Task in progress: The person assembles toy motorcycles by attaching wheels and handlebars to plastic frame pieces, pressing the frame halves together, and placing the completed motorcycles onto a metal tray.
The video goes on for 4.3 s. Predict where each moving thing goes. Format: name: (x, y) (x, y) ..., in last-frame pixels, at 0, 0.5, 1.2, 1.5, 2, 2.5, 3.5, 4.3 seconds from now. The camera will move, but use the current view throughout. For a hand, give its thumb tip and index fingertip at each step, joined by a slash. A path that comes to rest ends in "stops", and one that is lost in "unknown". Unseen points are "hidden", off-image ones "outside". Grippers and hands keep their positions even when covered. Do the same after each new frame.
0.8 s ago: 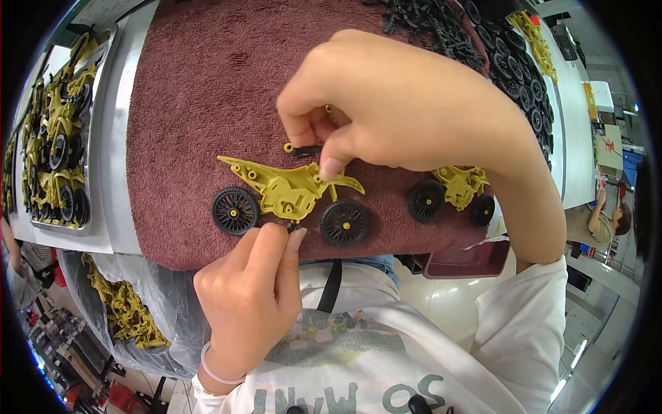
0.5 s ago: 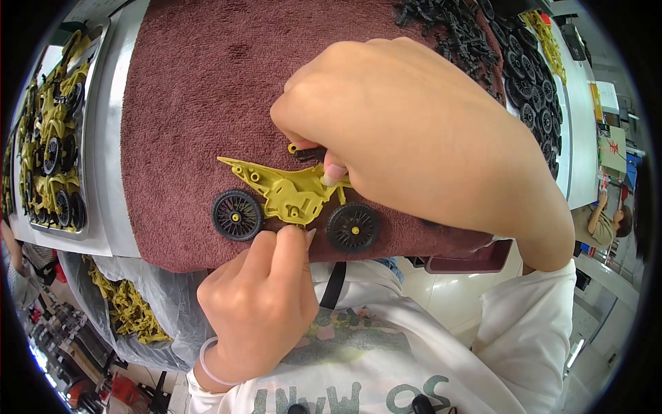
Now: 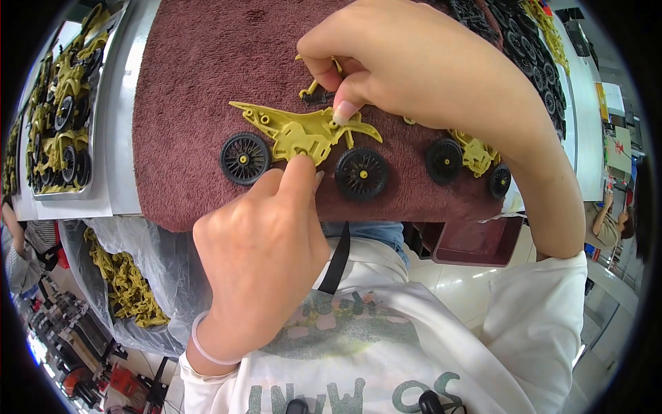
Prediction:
yellow motorcycle frame half with two black wheels: (303, 136) (309, 130) (286, 168) (284, 170) (282, 164) (292, 157) (300, 160) (281, 181)
black toy handlebar: (323, 97) (336, 94) (342, 139) (334, 118) (313, 130) (336, 128) (320, 118) (321, 120)
yellow motorcycle frame half without wheels: (323, 75) (323, 75) (323, 75) (323, 75) (323, 75) (323, 75) (397, 81) (312, 174)
left hand: (300, 189)/(297, 196) (314, 176)/(292, 190) (282, 215)/(267, 237) (276, 219)/(268, 233) (277, 207)/(264, 226) (294, 211)/(270, 232) (264, 196)/(258, 142) (274, 205)/(274, 148)
right hand: (365, 76)/(377, 67) (368, 92)/(365, 69) (355, 154)/(348, 134) (354, 138)/(356, 118) (363, 137)/(383, 126) (357, 81)/(357, 35) (453, 95)/(449, 19) (328, 191)/(327, 144)

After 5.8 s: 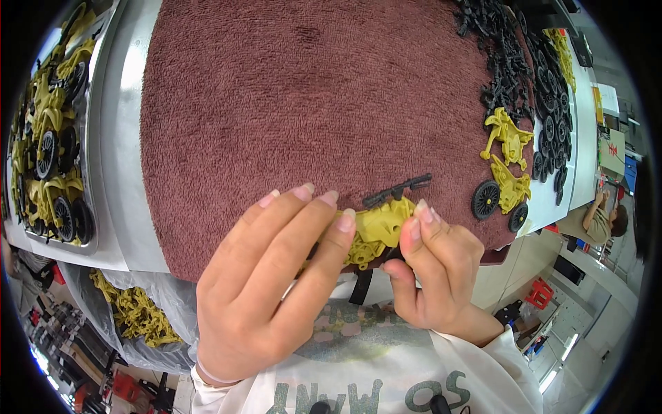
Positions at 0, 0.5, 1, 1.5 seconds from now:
yellow motorcycle frame half with two black wheels: (350, 240) (345, 232) (341, 259) (352, 314)
black toy handlebar: (397, 189) (395, 188) (407, 264) (431, 337)
yellow motorcycle frame half without wheels: (367, 230) (362, 227) (347, 274) (351, 324)
left hand: (334, 264)/(340, 220) (335, 255)/(343, 216) (336, 282)/(285, 231) (353, 349)/(310, 318)
right hand: (385, 259)/(400, 219) (398, 260)/(406, 225) (384, 289)/(467, 231) (371, 344)/(391, 301)

